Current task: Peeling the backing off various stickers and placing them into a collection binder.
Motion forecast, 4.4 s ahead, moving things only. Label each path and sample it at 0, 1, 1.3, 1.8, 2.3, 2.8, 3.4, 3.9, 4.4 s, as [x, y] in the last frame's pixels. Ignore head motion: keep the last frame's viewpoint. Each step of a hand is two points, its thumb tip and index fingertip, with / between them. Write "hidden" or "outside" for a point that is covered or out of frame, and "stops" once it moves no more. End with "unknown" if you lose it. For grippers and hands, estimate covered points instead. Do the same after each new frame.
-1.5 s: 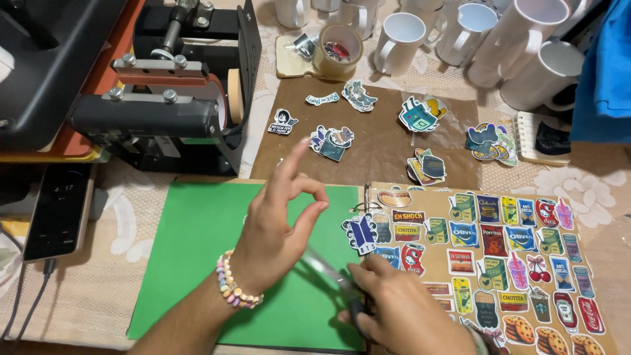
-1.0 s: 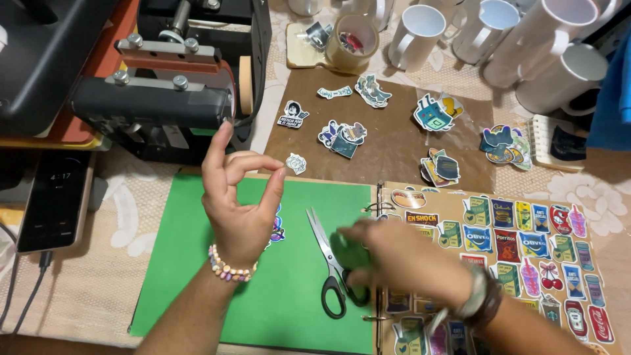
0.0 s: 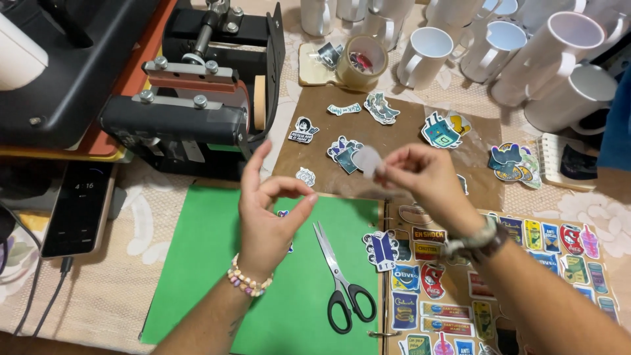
gray cartoon character sticker: [367, 161] [406, 225] [403, 233] [303, 238] [266, 249] [261, 239] stops
left hand: [315, 199]/[266, 143] [399, 226]/[351, 135] [391, 227]/[348, 139] [308, 287]/[314, 277] [296, 244]/[298, 230] [355, 269]/[365, 246] [356, 253]/[363, 250] [372, 267]/[368, 267] [372, 257]/[371, 256]
right hand: [378, 174]/[377, 166] [402, 232]/[389, 225] [403, 238]/[394, 233] [423, 244]/[423, 240] [354, 309]/[354, 279] [368, 257]/[366, 254] [386, 267]/[384, 272] [372, 299]/[371, 272] [354, 296]/[355, 271]

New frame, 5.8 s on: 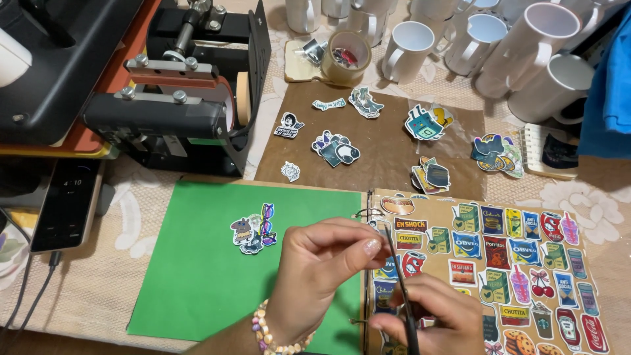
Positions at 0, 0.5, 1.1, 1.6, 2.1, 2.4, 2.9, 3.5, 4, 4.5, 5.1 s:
black-handled scissors: [404, 294] [393, 273] [363, 271] [341, 289] stops
purple BTS logo sticker: [364, 237] [364, 237] [364, 237] [364, 237] [375, 228] [383, 242] [398, 246] [401, 253] [426, 129] stops
left hand: [376, 246]/[380, 242] [350, 244]/[334, 175] [331, 232]/[321, 175] [319, 207]/[293, 155] [317, 210]/[289, 159] [338, 242]/[313, 179] [399, 260]/[348, 187] [406, 259]/[340, 170] [352, 233]/[354, 212] [360, 234]/[365, 222] [353, 181]/[361, 164]
right hand: [370, 323]/[389, 300] [410, 282]/[411, 265] [398, 305]/[379, 268] [374, 277]/[339, 254] [397, 234]/[372, 227] [409, 252]/[379, 237] [413, 266]/[391, 251] [421, 279]/[393, 256] [432, 148]/[428, 125] [377, 226]/[370, 205] [407, 230]/[412, 220]

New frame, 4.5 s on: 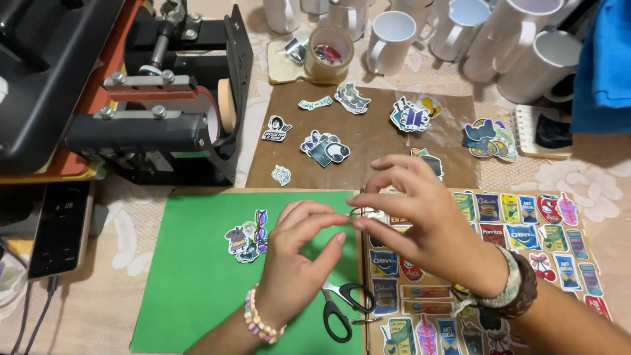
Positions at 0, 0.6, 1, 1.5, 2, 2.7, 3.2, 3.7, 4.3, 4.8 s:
round black-and-white sticker: [337, 151] [337, 151] [340, 146] [392, 200] [401, 220] [391, 241] [459, 170] [500, 128] stops
small strip of green tape: [192, 154] [192, 154] [192, 154] [192, 154] [192, 154] [192, 154] [192, 154] [192, 154] [189, 151] [204, 165]
left hand: [345, 233]/[349, 221] [340, 179]/[347, 161] [335, 155]/[331, 162] [389, 210]/[399, 190] [400, 237]/[412, 211] [402, 250]/[401, 235] [310, 249]/[317, 239] [170, 149]/[171, 144] [196, 156]/[190, 172] [197, 177]/[195, 173]
right hand: [359, 225]/[351, 204] [390, 226]/[393, 216] [511, 209]/[521, 201] [405, 223]/[406, 220] [405, 224]/[406, 223] [412, 246]/[409, 245] [518, 120]/[518, 136] [493, 146]/[499, 131] [497, 164]/[503, 147] [469, 193]/[472, 175]

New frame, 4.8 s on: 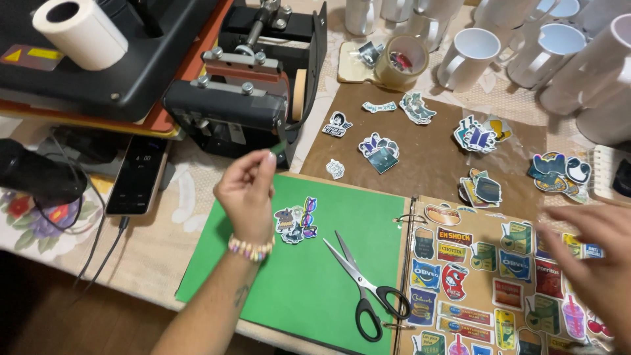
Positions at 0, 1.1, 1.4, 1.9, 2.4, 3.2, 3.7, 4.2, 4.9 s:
black-handled scissors: [361, 282] [369, 301] [506, 261] [561, 265] [561, 267] [572, 281] [483, 325] [479, 322] [460, 285]
left hand: [271, 158]/[268, 154] [393, 278]/[405, 239] [403, 313]/[433, 271] [431, 312]/[450, 276] [428, 304]/[447, 271] [475, 268]/[468, 265] [472, 257]/[478, 251] [469, 255]/[474, 250] [429, 239]/[403, 148]
right hand: [536, 229]/[543, 212] [371, 309]/[378, 280] [463, 281]/[467, 261] [477, 285]/[513, 281] [476, 284]/[519, 284] [493, 294]/[520, 283] outside/[462, 329] [433, 347]/[459, 328] [468, 297]/[481, 284]

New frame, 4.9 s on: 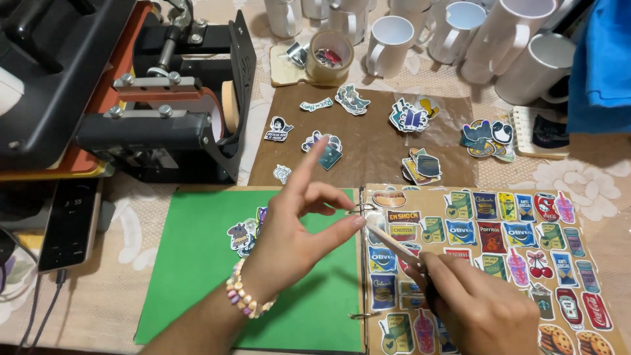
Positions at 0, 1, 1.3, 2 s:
black-handled scissors: [409, 258] [336, 266] stops
dark teal square sticker: [330, 156] [324, 150] [327, 159] [356, 191]
left hand: [361, 222]/[324, 139] [292, 197]/[249, 154] [295, 195]/[256, 153] [354, 193]/[310, 134]
right hand: [417, 268]/[426, 254] [332, 167]/[319, 161] [330, 163]/[324, 165] [366, 203]/[345, 189]

